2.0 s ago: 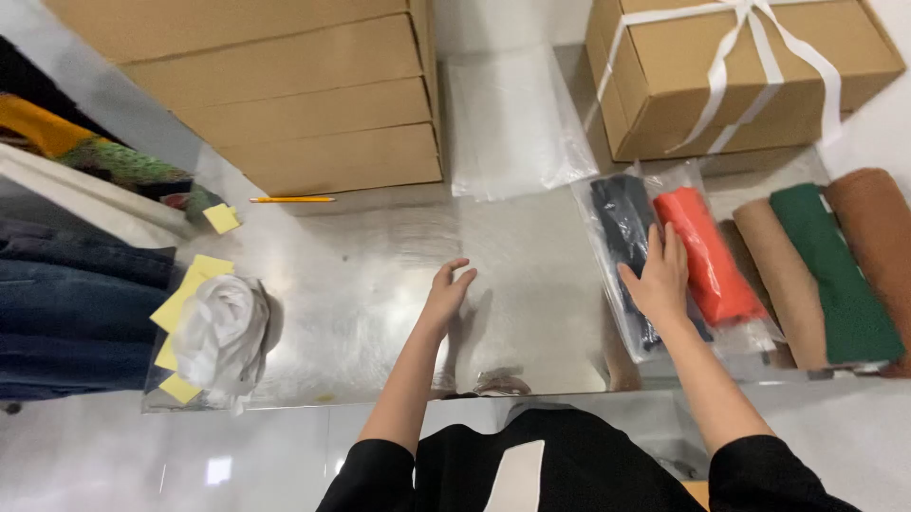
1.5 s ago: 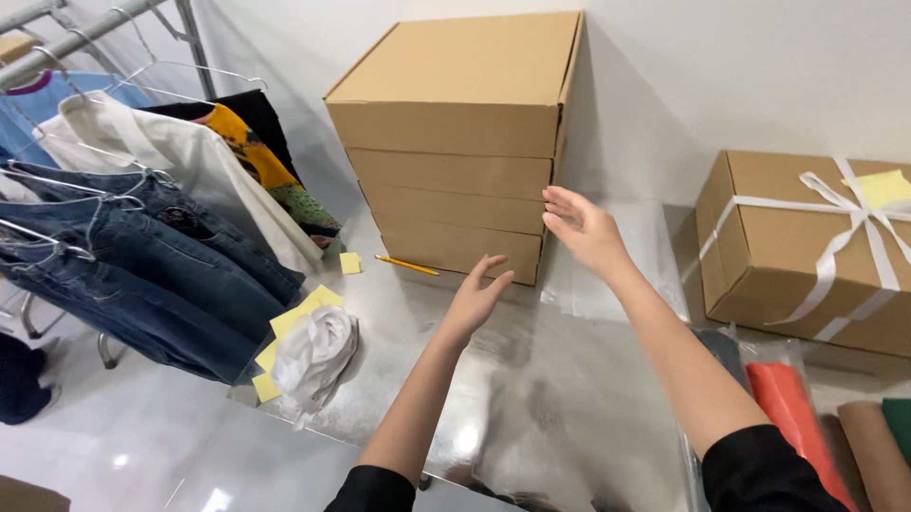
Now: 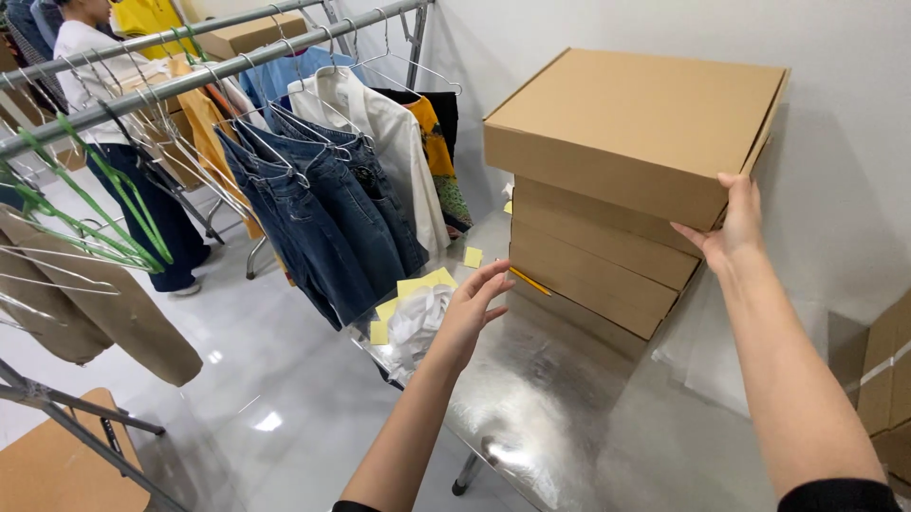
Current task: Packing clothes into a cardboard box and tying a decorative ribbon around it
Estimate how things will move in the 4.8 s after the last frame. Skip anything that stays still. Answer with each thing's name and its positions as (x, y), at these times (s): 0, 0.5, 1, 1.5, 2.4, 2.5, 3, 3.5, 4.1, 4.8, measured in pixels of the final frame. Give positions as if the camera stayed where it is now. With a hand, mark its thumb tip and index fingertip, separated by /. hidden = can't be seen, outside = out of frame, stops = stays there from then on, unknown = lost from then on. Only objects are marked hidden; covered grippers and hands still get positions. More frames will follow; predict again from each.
flat cardboard mailer box: (633, 128) (563, 316) (569, 449) (556, 456) (578, 380) (590, 369) stops
dark rolled garment in clear bag: outside outside outside outside outside outside outside outside outside (578, 394)
left hand: (500, 274)/(511, 264) (420, 421)/(449, 400) (443, 498)/(460, 506) outside (631, 265)/(607, 233) (640, 275)/(613, 235) (723, 418)/(739, 416) outside outside/(842, 505) (455, 389)/(442, 373)
right hand: (722, 176)/(726, 178) (718, 490)/(688, 445) outside outside (688, 509)/(699, 480) (685, 505)/(696, 476) outside outside outside (581, 413)/(570, 361)

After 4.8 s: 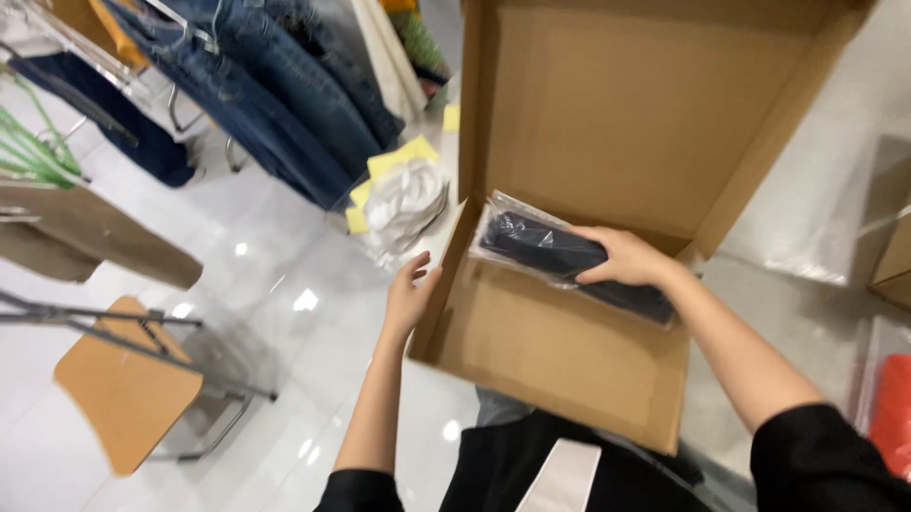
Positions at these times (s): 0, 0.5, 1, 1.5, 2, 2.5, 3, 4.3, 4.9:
flat cardboard mailer box: (584, 235) (583, 217) (586, 208) (594, 213) (597, 224) (580, 243) (587, 234) (606, 284) (602, 301)
red-orange rolled garment in clear bag: (894, 412) (894, 412) (894, 412) (863, 423) (804, 397) (732, 236) (574, 322) (578, 338) hidden
left hand: (442, 269)/(428, 253) (457, 285)/(454, 277) (457, 283)/(453, 279) (454, 280)/(449, 273) (463, 285)/(456, 279) (462, 285)/(465, 285) (455, 285)/(463, 289) (445, 312)/(447, 297) (440, 304)/(444, 280)
right hand: (573, 280)/(563, 227) (566, 281)/(557, 235) outside (822, 398)/(901, 397) (775, 384)/(838, 383) (695, 276)/(751, 207) (557, 327)/(549, 272) (777, 350)/(779, 348) (763, 386)/(741, 379)

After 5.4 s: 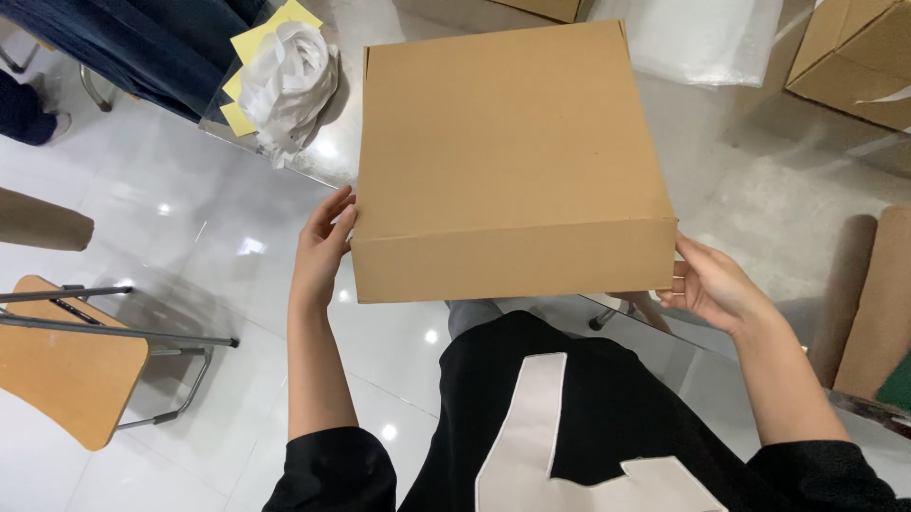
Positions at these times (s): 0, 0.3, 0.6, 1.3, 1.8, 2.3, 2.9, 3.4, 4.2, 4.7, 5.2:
flat cardboard mailer box: (510, 159) (502, 165) (501, 165) (514, 162) (530, 33) outside outside outside (563, 88) (524, 136) (519, 144)
left hand: (352, 208)/(349, 188) (373, 226)/(357, 204) (379, 214)/(365, 199) (302, 194)/(356, 186) (233, 64)/(275, 15) (229, 29)/outside (220, 16)/outside outside (237, 83)/(294, 44) (377, 164)/(392, 153) (502, 170)/(498, 140)
right hand: (668, 233)/(652, 247) (654, 263)/(635, 277) (668, 202)/(670, 199) (707, 147)/(664, 169) (764, 25)/outside (714, 17)/outside outside outside outside (670, 90)/(654, 106) (503, 183)/(498, 159)

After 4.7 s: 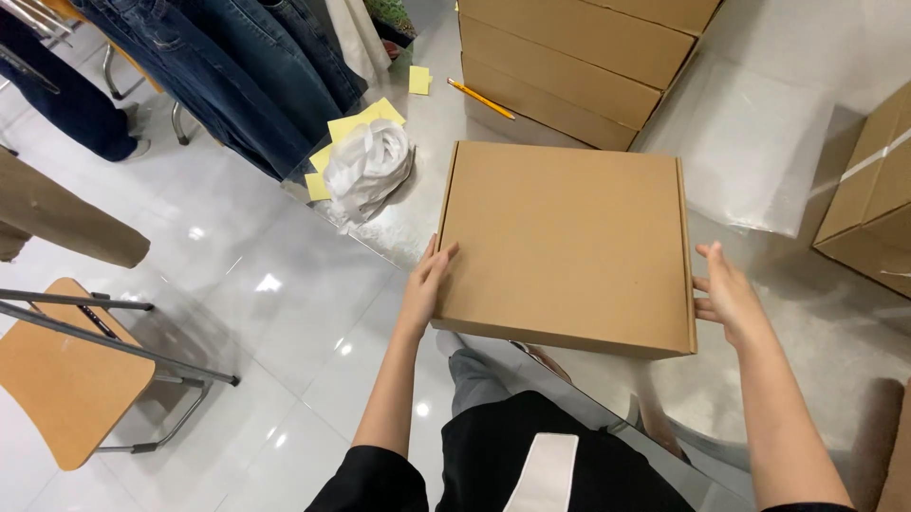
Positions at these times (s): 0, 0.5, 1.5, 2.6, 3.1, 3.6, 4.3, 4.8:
long white ribbon: hidden hidden hidden (203, 142) (208, 382) (100, 489) outside outside
left hand: (446, 256)/(457, 246) (554, 279)/(553, 252) (401, 196)/(402, 189) (160, 134)/(159, 130) outside outside/(195, 474) outside outside
right hand: (718, 242)/(698, 248) (553, 291)/(551, 268) (526, 248)/(538, 220) (374, 223)/(386, 175) (390, 211)/(373, 205) outside outside/(225, 507) outside

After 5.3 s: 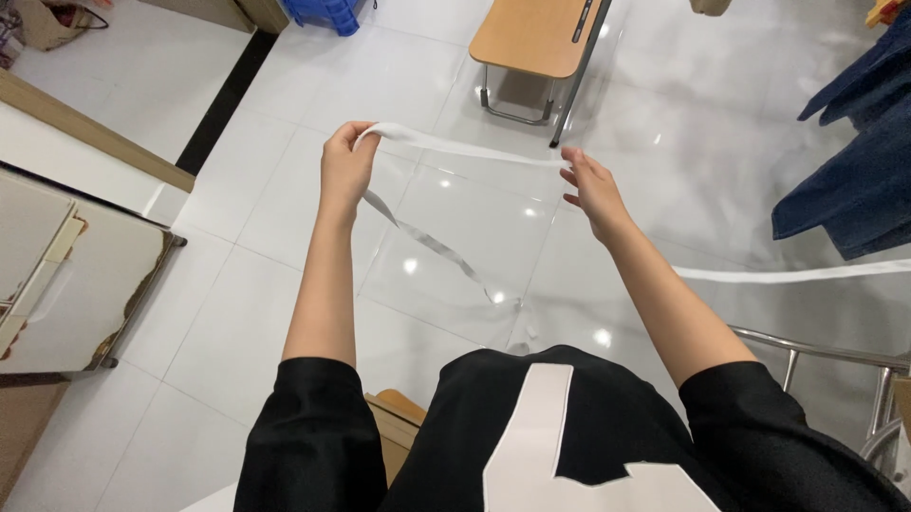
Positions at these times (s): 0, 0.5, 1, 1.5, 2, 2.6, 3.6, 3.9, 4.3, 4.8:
long white ribbon: (463, 148) (463, 160) (413, 153) (400, 138) (456, 143) (490, 157) (507, 183) (571, 208) (801, 351) outside
left hand: (379, 129)/(380, 126) (473, 175)/(466, 170) (291, 107)/(304, 107) (377, 131)/(384, 135) (447, 142)/(461, 143) (483, 164)/(481, 177) (503, 179)/(489, 195) (544, 198)/(526, 206) (724, 278)/(695, 265) outside
right hand: (579, 150)/(565, 150) (469, 147)/(456, 126) (550, 174)/(542, 185) (470, 183)/(464, 180) (495, 151)/(482, 149) (499, 155)/(517, 172) (508, 170)/(529, 197) (606, 210)/(611, 218) (886, 431)/(895, 462) outside

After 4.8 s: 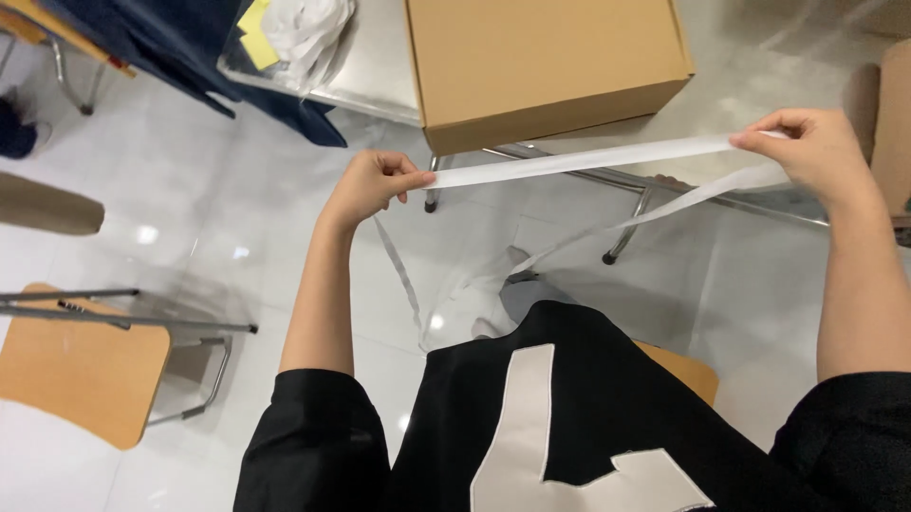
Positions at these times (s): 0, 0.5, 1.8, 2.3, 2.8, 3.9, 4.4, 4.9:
flat cardboard mailer box: (548, 60) (548, 60) (548, 60) (548, 60) (548, 60) (548, 60) (548, 60) (532, 37)
long white ribbon: (581, 161) (570, 78) (563, 21) (501, 77) (408, 76) (533, 15) (531, 44) (530, 31)
left hand: (436, 178)/(420, 192) (406, 95)/(393, 114) (383, 87)/(392, 89) (315, 167)/(325, 171) (164, 171)/(163, 165) (355, 43)/(355, 57) (393, 71)/(395, 78) (387, 32)/(400, 41)
right hand: (730, 141)/(745, 147) (729, 32)/(728, 34) outside outside outside outside (661, 26)/(660, 34) outside/(655, 6)

